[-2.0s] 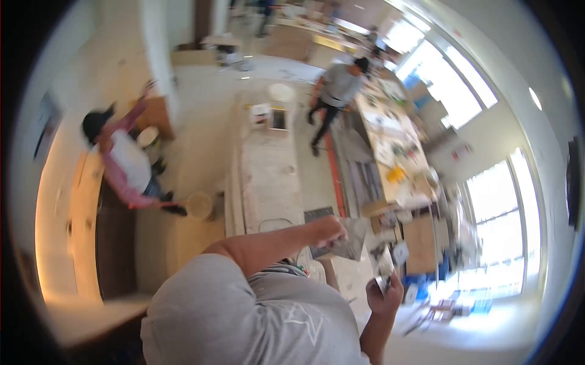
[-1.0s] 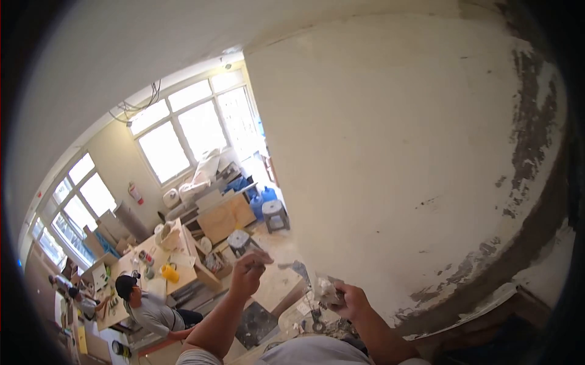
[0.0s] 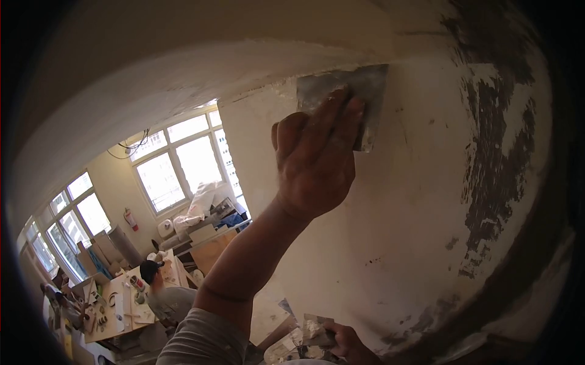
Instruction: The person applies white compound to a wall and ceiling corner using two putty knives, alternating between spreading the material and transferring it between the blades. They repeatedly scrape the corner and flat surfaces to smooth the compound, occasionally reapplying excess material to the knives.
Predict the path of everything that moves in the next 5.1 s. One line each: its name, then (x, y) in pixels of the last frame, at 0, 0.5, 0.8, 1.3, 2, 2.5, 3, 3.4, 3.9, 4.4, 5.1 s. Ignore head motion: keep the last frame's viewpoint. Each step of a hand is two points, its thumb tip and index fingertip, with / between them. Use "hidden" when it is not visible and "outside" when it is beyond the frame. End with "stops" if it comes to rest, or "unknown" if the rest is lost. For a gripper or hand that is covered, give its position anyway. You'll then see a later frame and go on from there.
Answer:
metal putty knife: (343, 105) (347, 98) (352, 121) (300, 104) (438, 103) (265, 113) (283, 162) (316, 127) (283, 121) (266, 121) (234, 197)
metal putty knife heaped with white compound: (318, 330) (326, 330) (323, 333) (328, 335) (339, 340) (337, 342) (337, 341) (329, 340) (330, 336) (329, 333) (325, 330)
left hand: (336, 138)/(353, 103) (338, 130)/(360, 97) (342, 155)/(364, 123) (307, 133)/(292, 105) (451, 163)/(439, 104) (278, 141)/(264, 114) (277, 182)/(278, 166) (304, 121)/(308, 114) (275, 114)/(277, 115) (258, 116)/(260, 117) (232, 208)/(230, 201)
right hand: (325, 325)/(318, 326) (332, 324)/(330, 330) (330, 327)/(330, 335) (335, 329)/(333, 334) (346, 335)/(338, 339) (344, 338)/(336, 340) (342, 337)/(335, 339) (336, 336)/(327, 338) (334, 332)/(326, 332) (334, 328)/(326, 332) (332, 324)/(325, 324)

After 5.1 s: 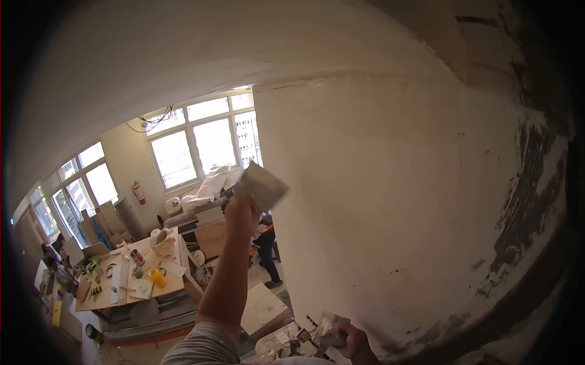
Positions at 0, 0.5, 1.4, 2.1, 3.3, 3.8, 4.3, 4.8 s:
metal putty knife: (261, 187) (272, 319) (217, 326) outside outside (205, 357) (227, 335) (264, 322)
metal putty knife heaped with white compound: (332, 330) (296, 311) (235, 312) (191, 351) (181, 361) (231, 340) (247, 327) (290, 327)
left hand: (258, 199)/(257, 191) (266, 324)/(271, 312) (221, 340)/(221, 325) outside outside (203, 360)/(201, 355) (223, 346)/(225, 336) (257, 333)/(262, 328)
right hand: (340, 325)/(332, 324) (305, 311)/(297, 309) (243, 324)/(236, 309) (188, 342)/(188, 347) (171, 351)/(172, 358) (230, 330)/(226, 335) (249, 317)/(244, 320) (295, 317)/(291, 322)

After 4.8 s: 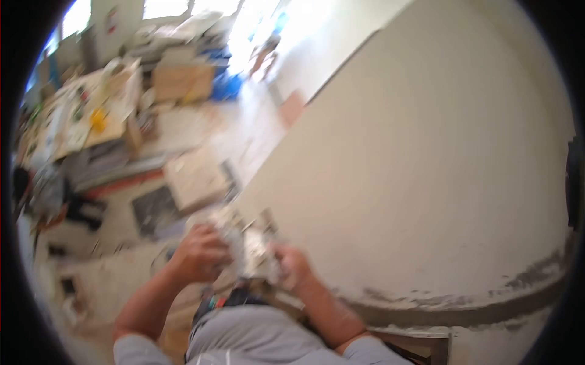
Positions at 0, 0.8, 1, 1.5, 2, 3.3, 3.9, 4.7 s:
metal putty knife: (231, 248) outside outside outside outside outside (347, 166) (141, 310)
metal putty knife heaped with white compound: (260, 255) (315, 255) (323, 252) (325, 247) (323, 246) (323, 248) (310, 239) (153, 274)
left hand: (216, 265)/(228, 260) outside outside outside outside outside (321, 191)/(341, 167) (153, 325)/(140, 308)
right hand: (273, 243)/(262, 246) (321, 249)/(312, 251) (330, 245)/(321, 248) (334, 240)/(328, 244) (330, 238)/(327, 244) (326, 249)/(324, 245) (319, 229)/(310, 228) (152, 265)/(146, 271)

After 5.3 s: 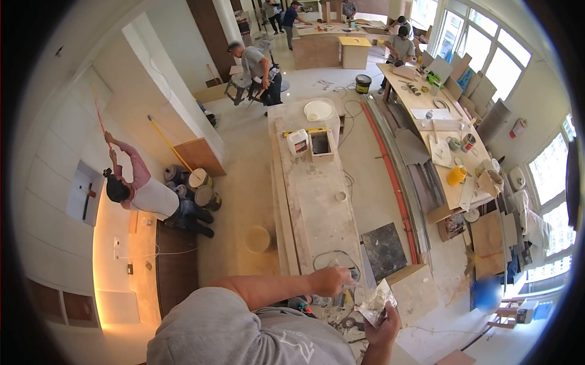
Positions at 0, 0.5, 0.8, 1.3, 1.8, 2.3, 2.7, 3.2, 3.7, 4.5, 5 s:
metal putty knife: (351, 284) (350, 281) (357, 265) (352, 282) (362, 252) (375, 238) (386, 225) (259, 292) (329, 287) (352, 303) (373, 288)
metal putty knife heaped with white compound: (377, 304) (379, 297) (377, 300) (374, 314) (368, 316) (376, 319) (384, 323) (370, 328) (366, 330) (373, 332) (387, 320)
left hand: (338, 287)/(355, 284) (342, 285)/(355, 282) (345, 267)/(356, 264) (339, 282)/(350, 280) (358, 253)/(362, 249) (471, 136)/(459, 128) (379, 222)/(383, 220) (257, 289)/(259, 287) (319, 284)/(326, 283) (342, 297)/(352, 299) (359, 285)/(372, 289)
right hand: (390, 302)/(382, 294) (393, 298)/(385, 289) (390, 300)/(382, 294) (386, 316)/(379, 307) (379, 317)/(372, 309) (375, 314)/(368, 306) (394, 325)/(388, 315) (383, 330)/(374, 322) (376, 334)/(371, 323) (384, 336)/(376, 326) (398, 322)/(392, 317)

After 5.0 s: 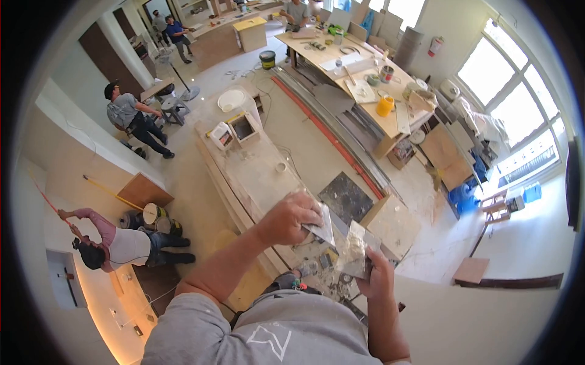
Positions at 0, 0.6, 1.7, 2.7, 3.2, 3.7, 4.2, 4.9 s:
metal putty knife: (321, 224) (332, 225) (296, 245) (292, 234) (185, 195) (137, 243) (296, 232) (299, 234)
metal putty knife heaped with white compound: (358, 251) (351, 252) (328, 272) (325, 263) (331, 273) (341, 275) (332, 278) (349, 279)
left hand: (307, 227)/(320, 225) (319, 237)/(328, 236) (285, 246)/(288, 235) (281, 232)/(286, 222) (178, 204)/(181, 194) (137, 249)/(136, 241) (284, 231)/(290, 225) (287, 230)/(296, 222)
right hand: (370, 249)/(362, 246) (364, 244)/(352, 239) (338, 270)/(329, 264) (338, 261)/(327, 257) (344, 268)/(333, 263) (354, 272)/(342, 268) (346, 272)/(336, 273) (359, 278)/(348, 270)

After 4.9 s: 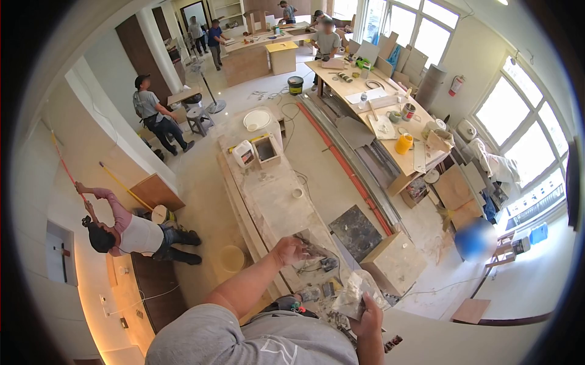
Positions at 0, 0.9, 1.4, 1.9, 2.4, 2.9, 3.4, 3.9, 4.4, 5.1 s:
metal putty knife: (313, 249) (313, 252) (331, 258) (489, 300) hidden hidden hidden hidden hidden hidden
metal putty knife heaped with white compound: (356, 295) (357, 298) (389, 321) hidden hidden hidden hidden hidden hidden hidden
left hand: (302, 244)/(311, 237) (304, 247)/(314, 242) (323, 247)/(329, 246) (478, 300)/(486, 299) unknown
right hand: (367, 294)/(356, 287) (367, 297)/(357, 290) (407, 319)/(400, 312) unknown

